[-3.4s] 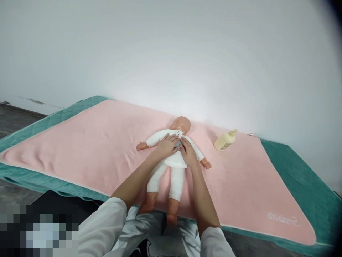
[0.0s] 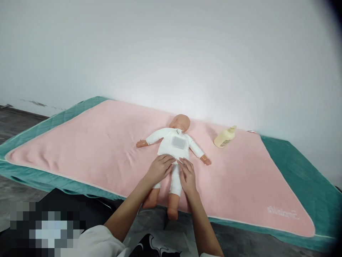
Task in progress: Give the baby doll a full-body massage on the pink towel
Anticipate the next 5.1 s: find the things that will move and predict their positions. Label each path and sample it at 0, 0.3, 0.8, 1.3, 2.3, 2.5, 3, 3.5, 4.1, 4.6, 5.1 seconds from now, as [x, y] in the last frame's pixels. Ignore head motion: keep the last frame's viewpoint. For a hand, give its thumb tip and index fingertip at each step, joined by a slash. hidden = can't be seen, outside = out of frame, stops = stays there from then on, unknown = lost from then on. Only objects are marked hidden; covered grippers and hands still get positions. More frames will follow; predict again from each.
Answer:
left hand: [172, 164]/[177, 161] [172, 164]/[177, 158] [174, 165]/[178, 158] [173, 165]/[178, 157] [177, 162]/[178, 153] [176, 159]/[177, 150] [178, 161]/[178, 149] [178, 160]/[178, 148] [180, 154]/[179, 142] [180, 155]/[179, 143] [180, 149]/[178, 138]
right hand: [183, 169]/[177, 161] [181, 167]/[177, 158] [182, 165]/[177, 158] [182, 164]/[177, 157] [181, 159]/[177, 153] [182, 157]/[178, 151] [181, 155]/[178, 148] [181, 155]/[179, 148] [179, 150]/[177, 142] [179, 150]/[177, 143] [180, 145]/[179, 138]

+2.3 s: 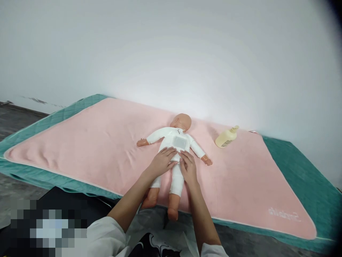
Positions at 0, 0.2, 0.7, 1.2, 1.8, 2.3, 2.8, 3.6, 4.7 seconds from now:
left hand: [177, 162]/[179, 153] [177, 158]/[178, 150] [179, 161]/[179, 148] [178, 160]/[178, 147] [181, 154]/[180, 142] [181, 154]/[179, 142] [181, 149]/[179, 138] [182, 145]/[180, 135] [181, 144]/[181, 136]
right hand: [182, 159]/[178, 153] [183, 157]/[179, 151] [182, 155]/[179, 147] [182, 155]/[179, 148] [180, 150]/[178, 141] [180, 150]/[178, 142] [181, 145]/[180, 137] stops

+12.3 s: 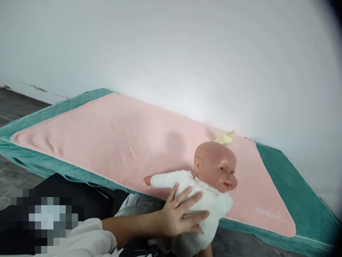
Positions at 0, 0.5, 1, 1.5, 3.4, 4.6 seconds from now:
baby doll in white outfit: [203, 207] [205, 243] [192, 250] [186, 250] [182, 243] [179, 240]
left hand: [197, 233]/[205, 216] [173, 209]/[185, 200] outside/[196, 237] outside/[199, 245] outside/[197, 237] [182, 212]/[194, 214]

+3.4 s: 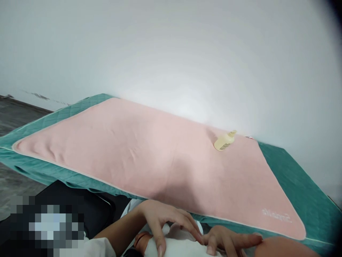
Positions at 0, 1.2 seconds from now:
left hand: outside/[202, 244] [186, 217]/[198, 219]
right hand: [255, 239]/[233, 239] [237, 221]/[216, 195]

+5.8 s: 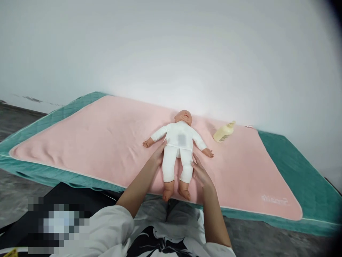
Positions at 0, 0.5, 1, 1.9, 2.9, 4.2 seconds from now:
right hand: [192, 160]/[193, 151] [188, 168]/[189, 156] [196, 154]/[193, 153] [203, 145]/[200, 145] [185, 113]/[185, 113] [185, 116]/[186, 114]

